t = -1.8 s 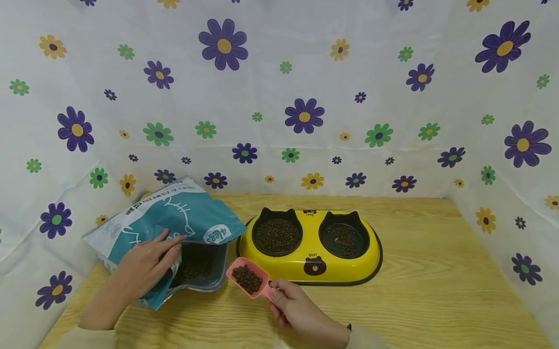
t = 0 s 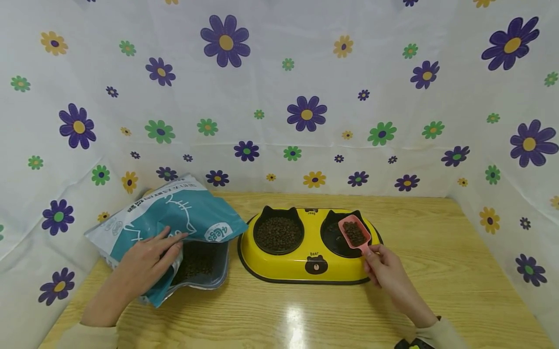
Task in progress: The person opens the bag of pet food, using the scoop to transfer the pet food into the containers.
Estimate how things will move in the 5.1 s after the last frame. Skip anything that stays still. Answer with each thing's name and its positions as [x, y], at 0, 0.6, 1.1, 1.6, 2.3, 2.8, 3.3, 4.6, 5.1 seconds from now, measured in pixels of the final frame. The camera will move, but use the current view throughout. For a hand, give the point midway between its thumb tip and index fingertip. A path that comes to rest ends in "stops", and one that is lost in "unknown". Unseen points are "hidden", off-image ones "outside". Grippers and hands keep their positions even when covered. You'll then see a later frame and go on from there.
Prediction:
pink plastic scoop: [355, 234] [356, 236] [354, 233] [352, 234] [358, 232] [325, 251] [273, 271] [219, 266] [212, 265]
right hand: [351, 246] [351, 247] [347, 248] [350, 249] [354, 245] [329, 259] [285, 273] [221, 265] [214, 263]

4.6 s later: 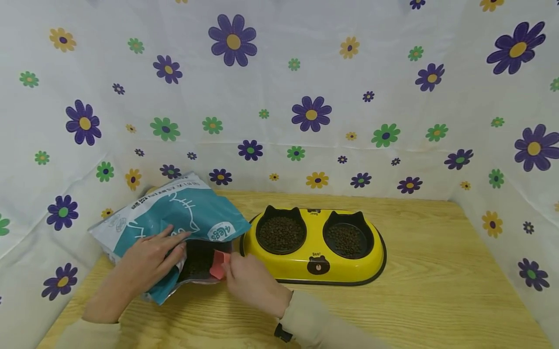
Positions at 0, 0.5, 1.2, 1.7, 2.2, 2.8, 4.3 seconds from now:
pink plastic scoop: [221, 265] [214, 263] [210, 266] [208, 261] [212, 263] [223, 265] [315, 248]
right hand: [223, 263] [217, 261] [213, 264] [217, 264] [222, 268] [234, 270] [319, 258]

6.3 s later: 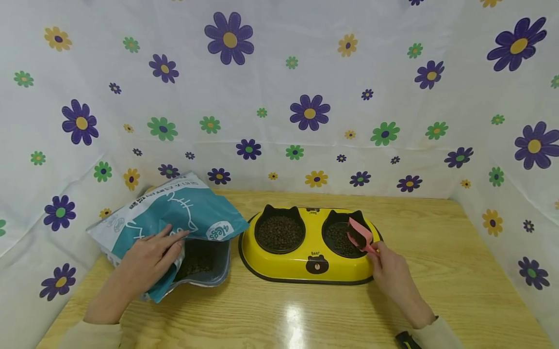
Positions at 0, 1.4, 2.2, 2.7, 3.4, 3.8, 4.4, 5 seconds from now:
pink plastic scoop: [362, 237] [347, 242] [295, 264] [249, 278] [219, 266] [215, 257] [209, 257] [209, 255]
right hand: [355, 248] [346, 252] [300, 272] [260, 282] [223, 272] [221, 267] [214, 266] [211, 266]

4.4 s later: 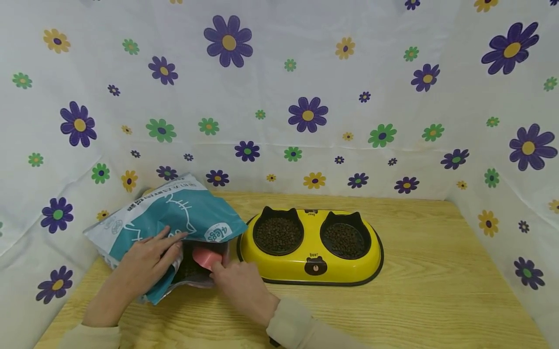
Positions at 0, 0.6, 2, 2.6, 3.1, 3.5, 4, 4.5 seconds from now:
pink plastic scoop: [208, 259] [208, 257] [200, 267] [197, 265] [201, 268] [207, 267] [224, 271] [271, 260]
right hand: [213, 268] [209, 268] [203, 270] [201, 269] [208, 274] [217, 276] [236, 278] [279, 271]

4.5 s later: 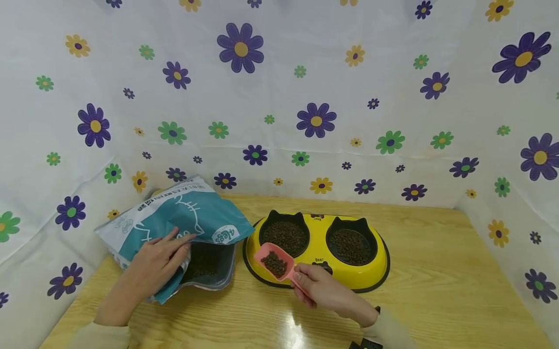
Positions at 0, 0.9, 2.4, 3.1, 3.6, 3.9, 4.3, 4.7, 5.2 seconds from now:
pink plastic scoop: [277, 264] [363, 241] [367, 239] [274, 270] [227, 273] [223, 275] [218, 272] [213, 270] [211, 270]
right hand: [285, 274] [357, 256] [360, 251] [285, 275] [238, 274] [229, 274] [226, 270] [219, 268] [216, 268]

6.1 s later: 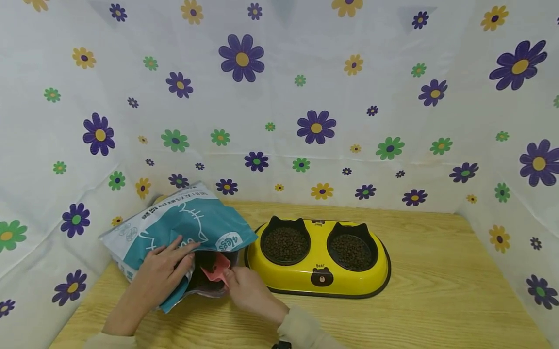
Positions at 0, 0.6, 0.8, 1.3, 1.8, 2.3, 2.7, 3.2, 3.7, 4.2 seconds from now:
pink plastic scoop: [218, 269] [215, 276] [216, 277] [220, 280] [248, 290] [293, 289] [321, 267] [356, 252] [359, 247] [361, 244]
right hand: [222, 272] [221, 290] [221, 291] [228, 293] [257, 299] [298, 301] [324, 283] [349, 267] [354, 261] [358, 260]

